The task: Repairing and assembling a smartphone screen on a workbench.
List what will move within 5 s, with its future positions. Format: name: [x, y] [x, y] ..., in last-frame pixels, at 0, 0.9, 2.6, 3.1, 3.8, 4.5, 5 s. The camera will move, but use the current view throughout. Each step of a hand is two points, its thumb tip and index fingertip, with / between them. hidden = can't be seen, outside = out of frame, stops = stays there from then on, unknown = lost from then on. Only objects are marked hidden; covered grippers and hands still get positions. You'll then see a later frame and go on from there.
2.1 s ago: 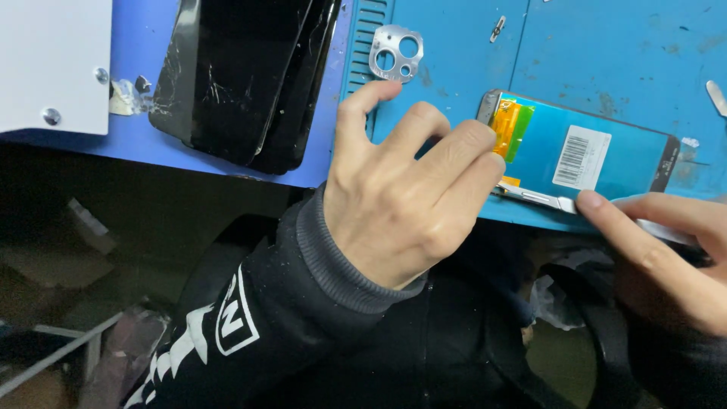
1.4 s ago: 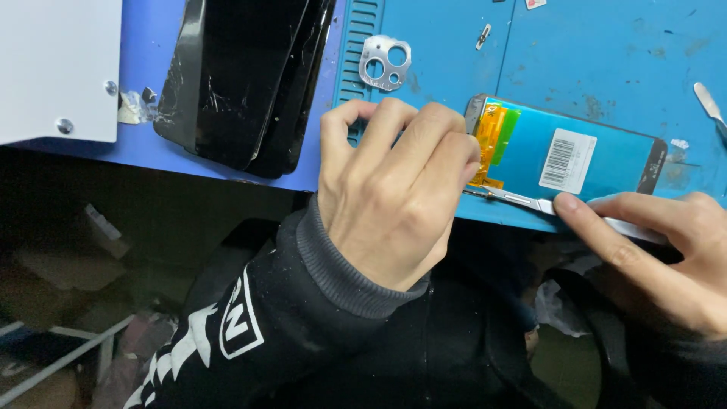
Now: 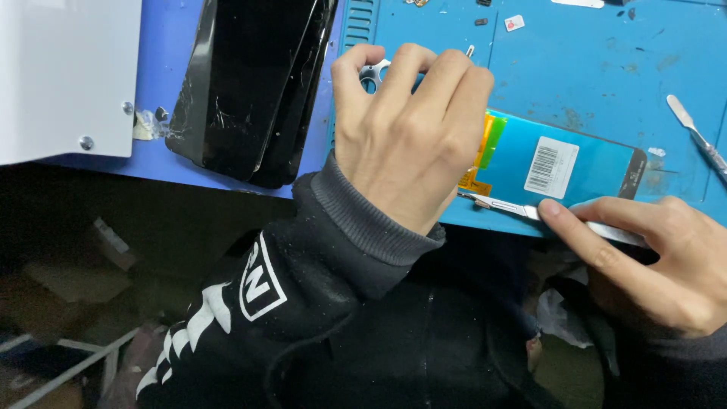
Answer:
steel scalpel: [559, 219] [539, 255] [706, 191] stops
small piece of yellow tape: [484, 139] [491, 143] [465, 262] hidden hidden hidden [463, 272]
left hand: [450, 98]/[462, 91] [467, 113]/[480, 96] [428, 277]/[443, 253] [423, 233]/[431, 228] [382, 200]/[388, 193] [415, 205]/[427, 189] [441, 277]/[449, 260]
right hand: [595, 262]/[550, 202] [543, 249]/[528, 230] [627, 271]/[643, 256] [479, 313]/[481, 289] [500, 379]/[503, 360] [461, 269]/[469, 243] [477, 284]/[473, 280]

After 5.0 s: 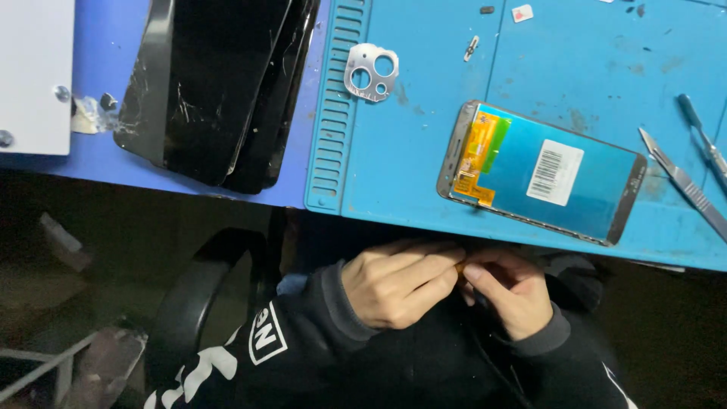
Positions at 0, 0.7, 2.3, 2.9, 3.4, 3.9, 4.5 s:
phone screen with blue backing and barcode: [543, 173] [543, 173] [543, 173] [543, 173] [543, 173] [543, 173] [495, 181]
left hand: [440, 284]/[449, 267] [480, 307]/[516, 286] [490, 302]/[486, 287] [532, 292]/[538, 286] [547, 301]/[568, 296] [717, 320]/outside [572, 312]/[656, 207]
right hand: [471, 271]/[466, 267] [481, 271]/[477, 252] [678, 333]/[683, 327] [654, 341]/[652, 337] [634, 318]/[634, 316] [630, 252]/[624, 248] [562, 303]/[565, 272]

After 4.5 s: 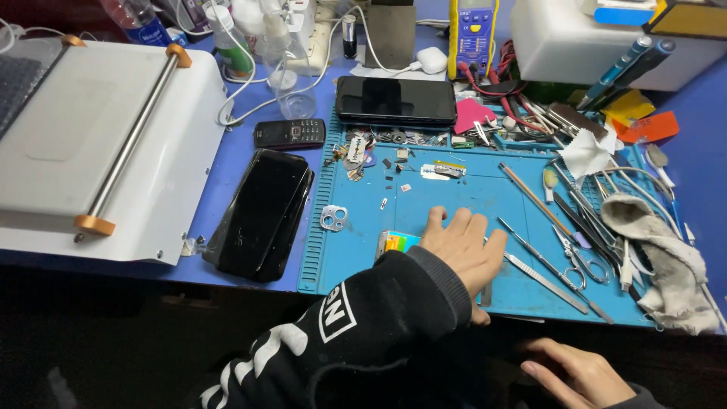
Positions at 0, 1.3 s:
left hand: [485, 319]/[489, 245] [456, 308]/[502, 248]

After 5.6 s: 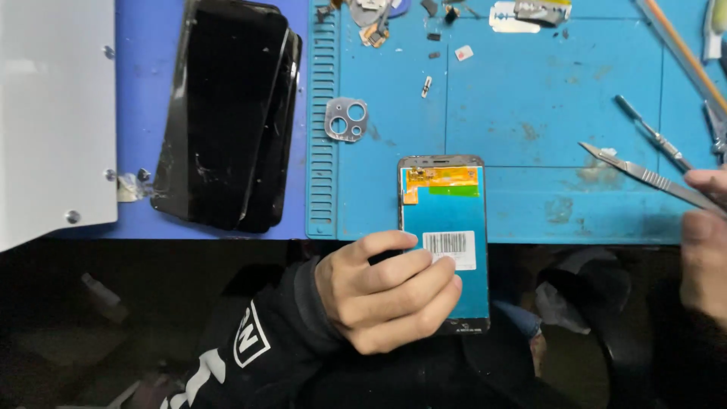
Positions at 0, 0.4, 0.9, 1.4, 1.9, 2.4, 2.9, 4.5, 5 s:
phone screen with blue backing and barcode: [444, 241] [445, 210] [440, 213] [461, 211] [479, 214] [484, 222] [488, 214] [484, 193] [486, 193]
steel scalpel: [659, 182] [659, 182] [659, 182] [659, 182] [659, 182] [645, 170] [665, 194] hidden hidden
left hand: [433, 274]/[451, 278] [431, 234]/[454, 224] [438, 224]/[453, 207] [455, 228]/[482, 204] [471, 222]/[494, 204] [475, 226]/[491, 204] [482, 222]/[494, 205] [494, 221]/[496, 200] [497, 225]/[491, 210]

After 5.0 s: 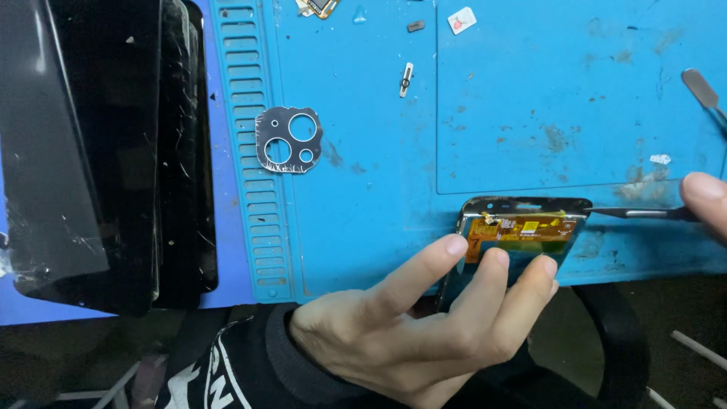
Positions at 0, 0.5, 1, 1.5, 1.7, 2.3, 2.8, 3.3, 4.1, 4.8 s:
phone screen with blue backing and barcode: [507, 278] [523, 283] [518, 288] [519, 288] [520, 286] [512, 283] [503, 281] [508, 280] [516, 277] [516, 274]
steel scalpel: hidden hidden [628, 204] [628, 198] [628, 196] [707, 191] [703, 197] [695, 209] [677, 204] [697, 214]
left hand: [524, 348]/[512, 305] [530, 344]/[525, 300] [515, 337]/[515, 291] [504, 330]/[491, 294] [507, 329]/[499, 292] [501, 310]/[523, 283] [513, 325]/[543, 283] [513, 316]/[542, 277] [518, 308]/[539, 273] [513, 308]/[537, 274]

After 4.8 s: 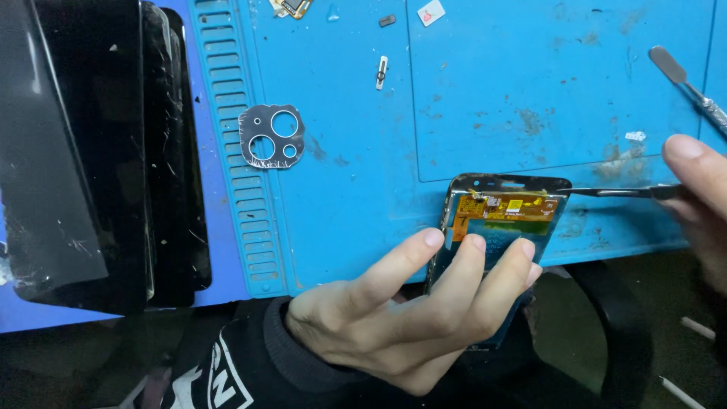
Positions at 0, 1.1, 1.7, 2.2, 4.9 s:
steel scalpel: [679, 192] [663, 198] [655, 194] [658, 196] [682, 156]
left hand: [490, 295]/[512, 260] [488, 295]/[521, 259] [489, 298]/[522, 261] [493, 296]/[529, 255] [499, 289]/[530, 256]
right hand: [655, 198]/[662, 160] [646, 205]/[651, 158] [634, 199]/[639, 157] [627, 199]/[625, 158] unknown

